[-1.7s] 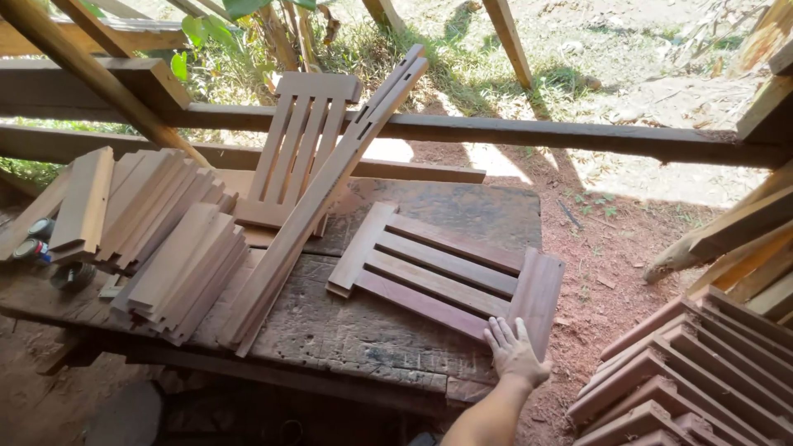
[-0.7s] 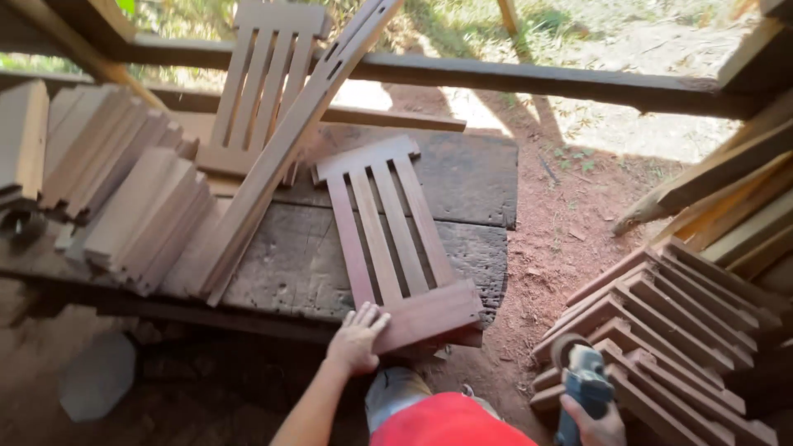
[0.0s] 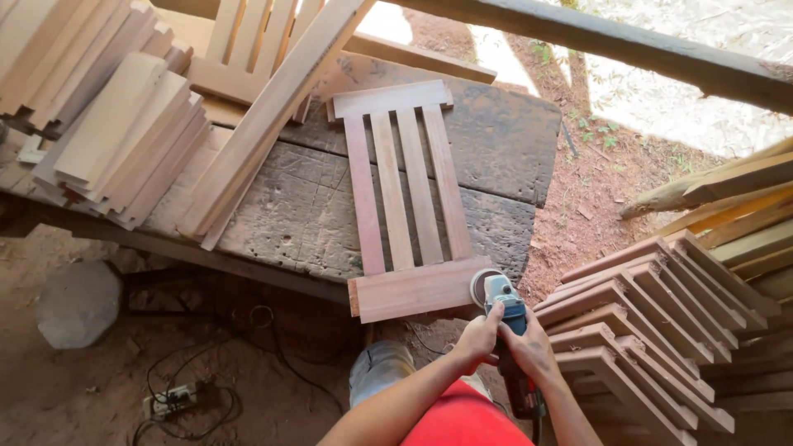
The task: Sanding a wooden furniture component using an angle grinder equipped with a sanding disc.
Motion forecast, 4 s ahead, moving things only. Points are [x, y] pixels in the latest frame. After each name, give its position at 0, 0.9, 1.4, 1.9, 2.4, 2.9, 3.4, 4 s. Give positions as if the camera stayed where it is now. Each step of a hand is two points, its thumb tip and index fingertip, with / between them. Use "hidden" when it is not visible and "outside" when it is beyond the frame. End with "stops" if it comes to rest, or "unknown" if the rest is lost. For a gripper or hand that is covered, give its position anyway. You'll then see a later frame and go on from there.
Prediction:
blue angle grinder with sanding disc: [512, 322] [438, 315] [401, 321] [376, 324] [407, 323] [450, 319] [481, 314] [510, 313]
left hand: [497, 304]/[504, 327] [422, 310]/[438, 328] [379, 318]/[402, 328] [363, 316]/[380, 336] [396, 318]/[412, 333] [437, 310]/[450, 327] [476, 303]/[486, 329] [501, 301]/[509, 326]
right hand: [497, 324]/[509, 310] [429, 328]/[446, 303] [390, 335]/[405, 305] [355, 341]/[380, 305] [389, 337]/[407, 304] [433, 329]/[448, 297] [467, 324]/[479, 295] [497, 320]/[512, 294]

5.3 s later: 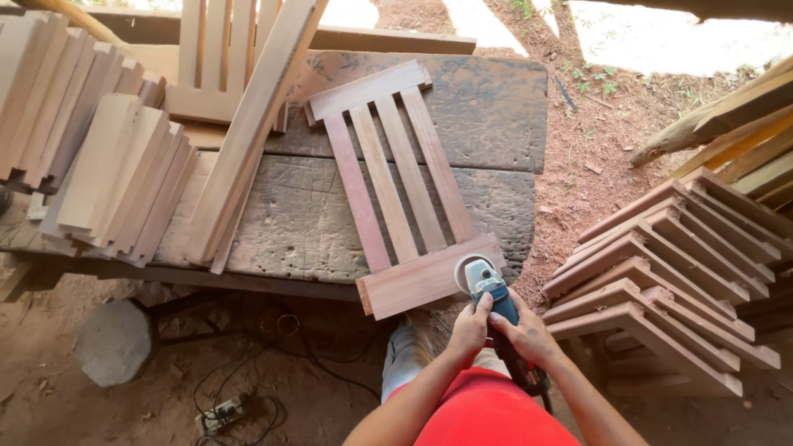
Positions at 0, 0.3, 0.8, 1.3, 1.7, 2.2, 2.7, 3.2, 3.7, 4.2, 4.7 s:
blue angle grinder with sanding disc: [499, 305] [472, 309] [428, 319] [392, 327] [451, 308] [503, 302] [528, 304] [522, 289] [476, 291] [442, 297] [413, 301]
left hand: [484, 297]/[495, 306] [456, 303]/[471, 313] [412, 319]/[431, 324] [378, 327]/[398, 324] [432, 307]/[450, 312] [484, 298]/[498, 310] [516, 293]/[519, 309] [512, 274]/[511, 295] [457, 288]/[473, 300] [422, 296]/[441, 301] [399, 294]/[416, 303]
right hand: [494, 318]/[498, 291] [468, 323]/[471, 295] [425, 336]/[428, 305] [389, 348]/[388, 309] [443, 330]/[445, 293] [497, 321]/[497, 286] [514, 318]/[522, 283] [505, 302]/[518, 271] [475, 309]/[472, 277] [439, 312]/[434, 283] [395, 323]/[398, 285]

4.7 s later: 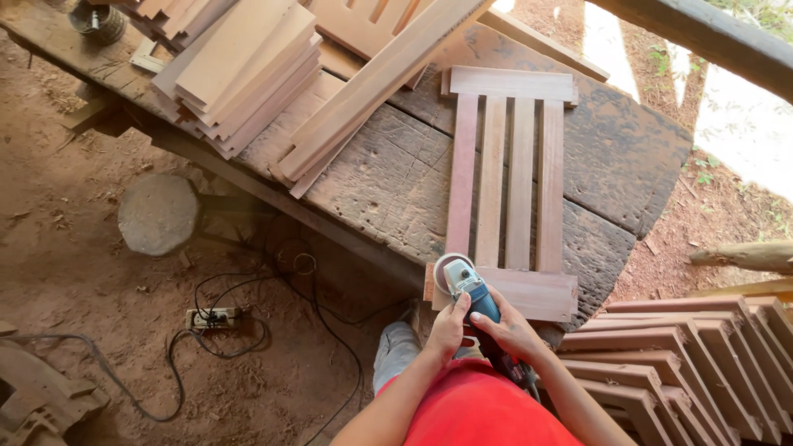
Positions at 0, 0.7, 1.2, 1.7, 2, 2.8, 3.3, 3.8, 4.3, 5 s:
blue angle grinder with sanding disc: [481, 305] [531, 313] [570, 320] [610, 332] [616, 326] [531, 319] [556, 319] [606, 342] [570, 324] [501, 311]
left hand: [468, 292]/[475, 306] [511, 302]/[520, 315] [552, 308]/[557, 322] [601, 315]/[597, 335] [613, 311]/[604, 331] [509, 306]/[521, 321] [539, 305]/[547, 323] [567, 313]/[559, 329] [560, 311]/[553, 332] [485, 306]/[496, 316]
right hand: [464, 319]/[473, 284] [523, 329]/[527, 295] [565, 336]/[569, 304] [602, 345]/[610, 321] [607, 336]/[608, 318] [529, 330]/[536, 298] [553, 331]/[563, 304] [579, 327]/[593, 304] [554, 328]/[570, 300] [501, 327]/[505, 291]

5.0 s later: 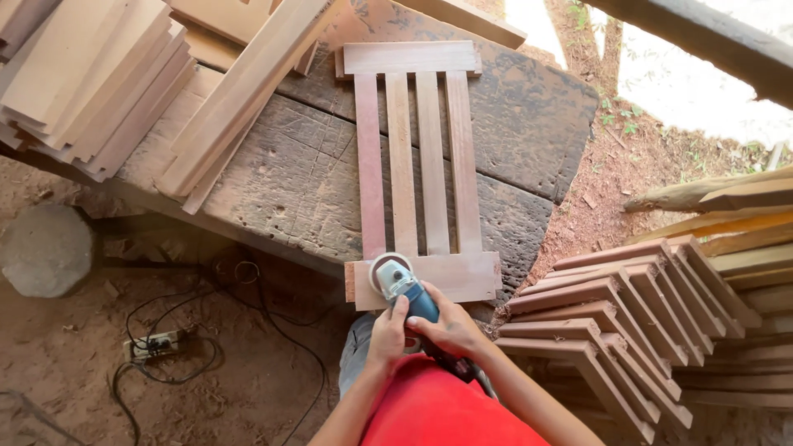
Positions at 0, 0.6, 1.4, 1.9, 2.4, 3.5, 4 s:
blue angle grinder with sanding disc: [419, 304] [493, 299] [498, 310] [440, 306] [411, 302] [420, 300] [401, 294]
left hand: [402, 301]/[417, 307] [483, 291]/[487, 311] [490, 303]/[493, 321] [425, 301]/[440, 315] [399, 293]/[413, 314] [403, 296]/[421, 306] [386, 284]/[403, 299]
right hand: [415, 322]/[421, 283] [489, 314]/[494, 284] [497, 323]/[500, 302] [439, 322]/[444, 292] [395, 322]/[407, 288] [413, 320]/[419, 285] [378, 321]/[394, 275]

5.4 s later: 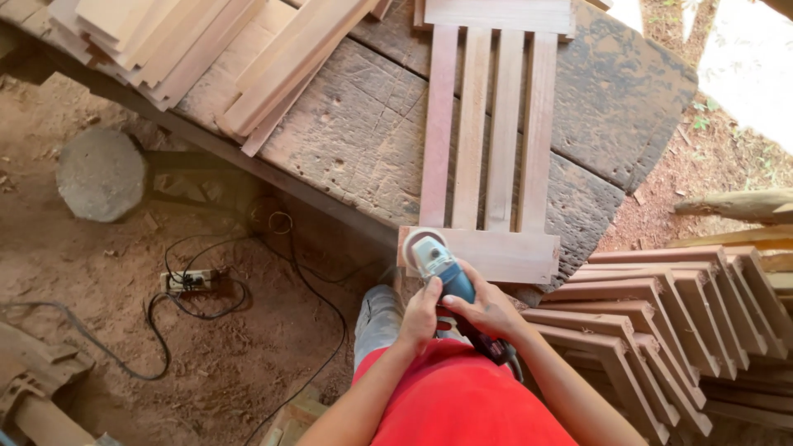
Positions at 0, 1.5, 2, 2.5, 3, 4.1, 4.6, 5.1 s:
blue angle grinder with sanding disc: [456, 284] [578, 317] [538, 290] [509, 278] [474, 269] [560, 300] [508, 284] [458, 272]
left hand: [440, 277]/[449, 289] [576, 303]/[557, 319] [529, 277]/[520, 296] [497, 268]/[495, 287] [461, 262]/[464, 275] [558, 289]/[541, 307] [491, 273]/[491, 287] [436, 265]/[448, 273]
right hand: [439, 303]/[451, 260] [568, 324]/[586, 300] [520, 298]/[539, 265] [492, 289]/[509, 254] [457, 281]/[472, 240] [542, 308]/[562, 283] [493, 295]/[512, 259] [454, 287]/[465, 245]

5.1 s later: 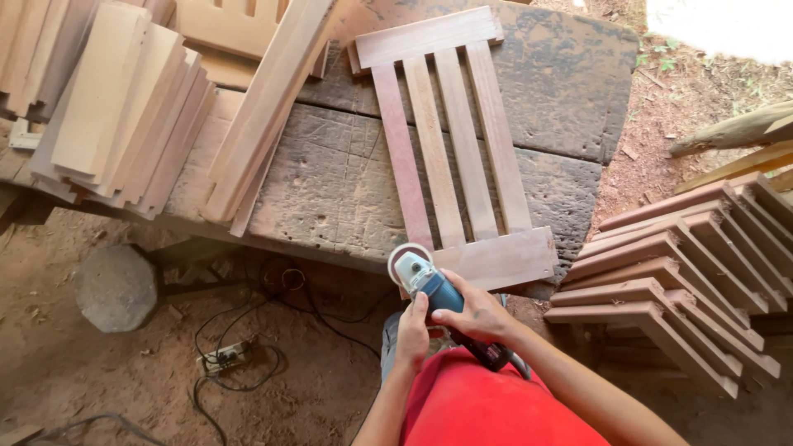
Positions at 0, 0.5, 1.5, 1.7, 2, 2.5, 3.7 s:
blue angle grinder with sanding disc: [442, 296] [493, 291] [548, 289] [568, 287] [582, 289] [518, 288] [434, 295]
left hand: [422, 295]/[438, 297] [473, 287]/[481, 295] [530, 280]/[532, 296] [553, 274]/[549, 292] [577, 275]/[563, 296] [504, 277]/[507, 297] [420, 291]/[433, 308]
right hand: [437, 316]/[441, 270] [479, 308]/[489, 267] [537, 302]/[545, 264] [555, 298]/[565, 262] [566, 297]/[579, 269] [502, 304]/[512, 266] [414, 318]/[421, 273]

